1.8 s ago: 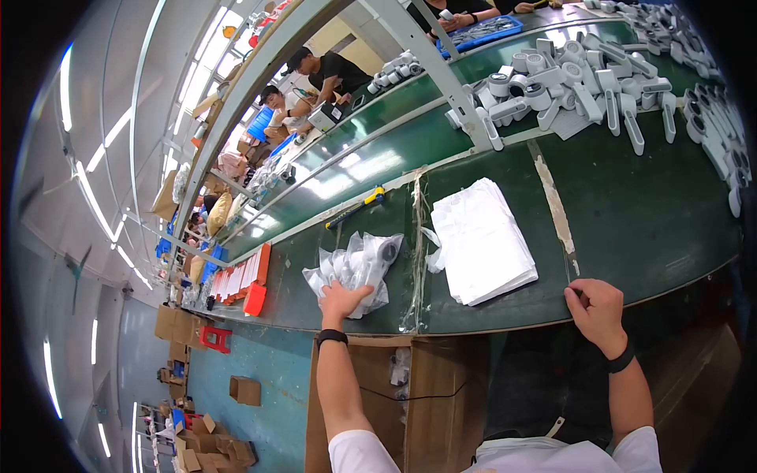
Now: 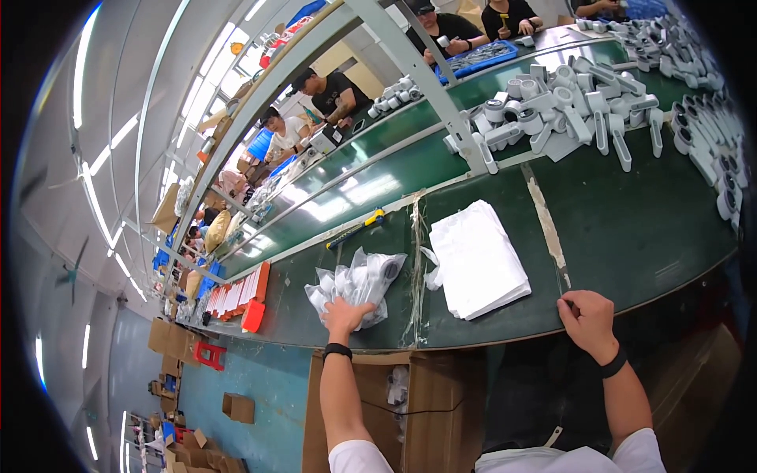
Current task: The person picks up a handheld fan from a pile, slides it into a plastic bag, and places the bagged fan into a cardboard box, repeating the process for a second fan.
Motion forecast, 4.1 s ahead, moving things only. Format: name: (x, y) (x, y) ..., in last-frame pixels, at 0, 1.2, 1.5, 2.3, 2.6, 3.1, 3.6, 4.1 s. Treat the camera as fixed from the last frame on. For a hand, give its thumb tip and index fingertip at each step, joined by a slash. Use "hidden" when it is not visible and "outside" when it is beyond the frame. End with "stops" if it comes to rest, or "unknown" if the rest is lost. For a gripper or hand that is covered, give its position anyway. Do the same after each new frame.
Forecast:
large bunch of bagged fans: (373, 281) (373, 281) (373, 281) (373, 281) (373, 281) (370, 274) (377, 276) (312, 343)
left hand: (372, 307)/(339, 302) (374, 305)/(341, 302) (373, 302)/(340, 301) (374, 304)/(341, 301) (379, 299)/(342, 293) (382, 295)/(352, 289) (388, 295)/(355, 285) (338, 368)/(306, 357)

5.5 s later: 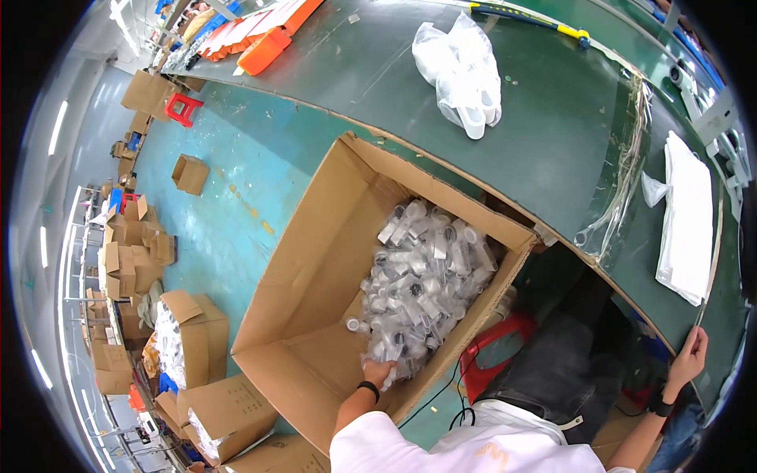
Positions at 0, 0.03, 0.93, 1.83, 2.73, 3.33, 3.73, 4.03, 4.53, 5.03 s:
small bunch of bagged fans: (461, 73) (461, 73) (461, 73) (437, 62) (338, 164) (389, 338) (395, 337) (387, 336) hidden hidden
left hand: (393, 362)/(375, 360) (397, 361)/(378, 359) (376, 293)/(369, 287) (456, 97)/(409, 61) (369, 209)/(336, 208) (394, 371)/(387, 362) (407, 360)/(402, 350) (404, 362)/(403, 352) (412, 264)/(414, 252) (602, 158)/(595, 154)
right hand: (695, 331)/(695, 328) (695, 331)/(695, 329) (689, 327)/(688, 328) (679, 326)/(681, 331) (682, 327)/(684, 330) (685, 326)/(686, 326) (688, 323)/(688, 322) (688, 323)/(687, 323) (684, 329)/(685, 332) (677, 341)/(681, 340)

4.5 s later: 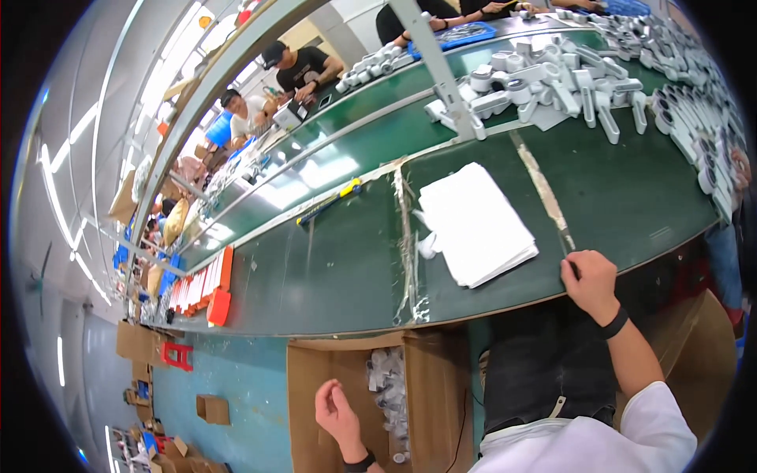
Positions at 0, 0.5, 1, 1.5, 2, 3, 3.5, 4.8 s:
white handheld fan: (604, 112) (604, 112) (604, 112) (610, 116) (621, 136) (608, 169) (600, 186) (549, 197)
translucent plastic bag: hidden hidden hidden hidden hidden (475, 223) (483, 244) (504, 246)
left hand: (335, 387)/(334, 381) (400, 257)/(399, 256) (398, 258)/(400, 259) (410, 256)/(410, 258) (406, 256)/(407, 258) (477, 250)/(473, 246) (488, 243)/(487, 242) (482, 248)/(489, 244)
right hand: (568, 262)/(572, 262) (569, 276)/(572, 271) (621, 189)/(625, 165) (614, 136)/(621, 135) (635, 160)/(626, 157) unknown

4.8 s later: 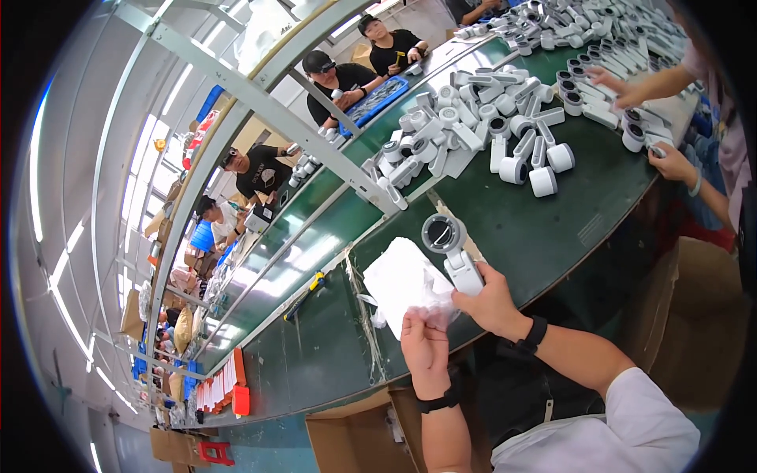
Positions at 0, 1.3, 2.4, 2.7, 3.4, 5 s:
white handheld fan: (453, 251) (472, 321) (462, 319) (466, 300) (464, 336) (455, 314)
translucent plastic bag: (432, 302) (433, 303) (426, 300) (399, 295) (422, 308) (435, 299)
left hand: (412, 310)/(417, 305) (422, 309)/(428, 299) (418, 311)/(427, 307) (445, 312)/(424, 295) (423, 318)/(427, 305) (427, 316)/(427, 309)
right hand: (453, 292)/(460, 269) (504, 334)/(471, 299) (482, 327)/(461, 294) (480, 313)/(471, 290) (485, 338)/(459, 309) (456, 321)/(455, 295)

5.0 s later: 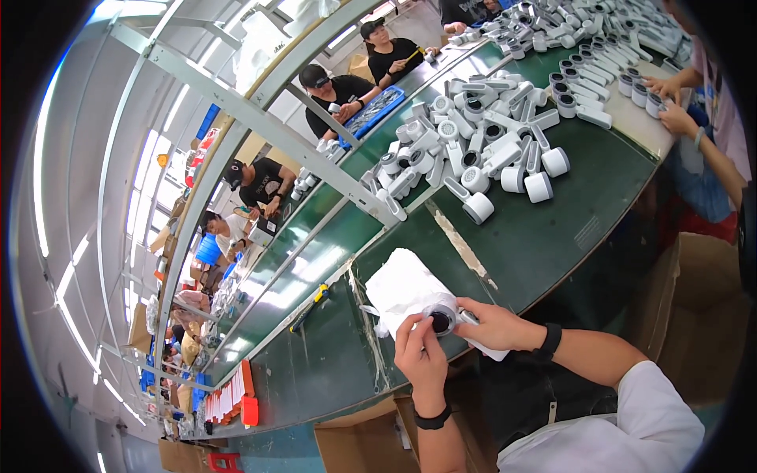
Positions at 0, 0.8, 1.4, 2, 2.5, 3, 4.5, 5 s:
white handheld fan: (455, 322) (442, 322) (407, 337) (337, 352) (345, 346) (346, 345) (341, 347) (344, 342)
translucent plastic bag: (435, 309) (439, 310) (409, 335) (338, 353) (345, 346) (346, 345) (339, 350) (345, 344)
left hand: (428, 325)/(428, 319) (447, 331)/(442, 315) (406, 340)/(421, 326) (337, 355)/(336, 362) (341, 362)/(320, 365) (351, 371)/(335, 364) (323, 384)/(316, 380) (342, 331)/(318, 331)
right hand: (456, 329)/(455, 304) (458, 325)/(450, 302) (461, 336)/(454, 331) (484, 289)/(484, 286) (489, 288)/(488, 284) stops

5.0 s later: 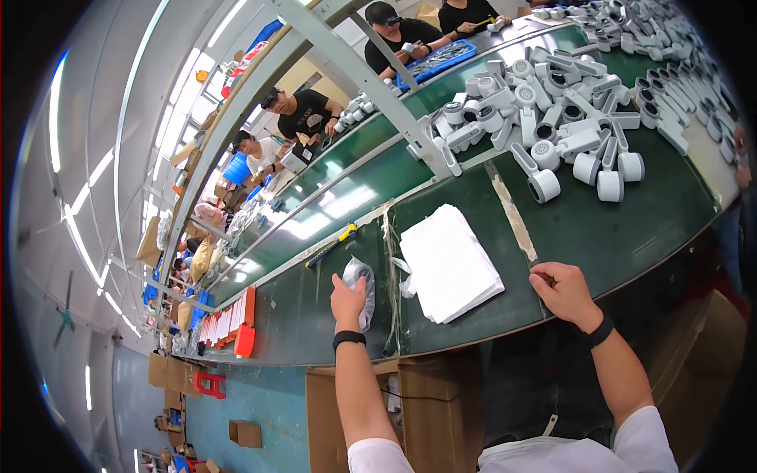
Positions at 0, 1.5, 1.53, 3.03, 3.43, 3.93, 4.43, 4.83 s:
white handheld fan: (537, 177) (536, 179) (537, 180) (559, 259) (560, 259) (560, 259) (515, 261) (530, 256)
translucent plastic bag: hidden hidden hidden (448, 261) (448, 267) (437, 280) (489, 284) (484, 291)
left hand: (362, 278)/(336, 272) (410, 303)/(407, 302) (410, 302)/(408, 301) (462, 290)/(453, 282) (446, 280)/(442, 281) (418, 275)/(419, 276) (477, 292)/(478, 289) (458, 287)/(463, 282)
right hand: (535, 277)/(535, 271) (543, 197)/(553, 170) (545, 192)/(554, 168) (552, 271)/(553, 266) unknown

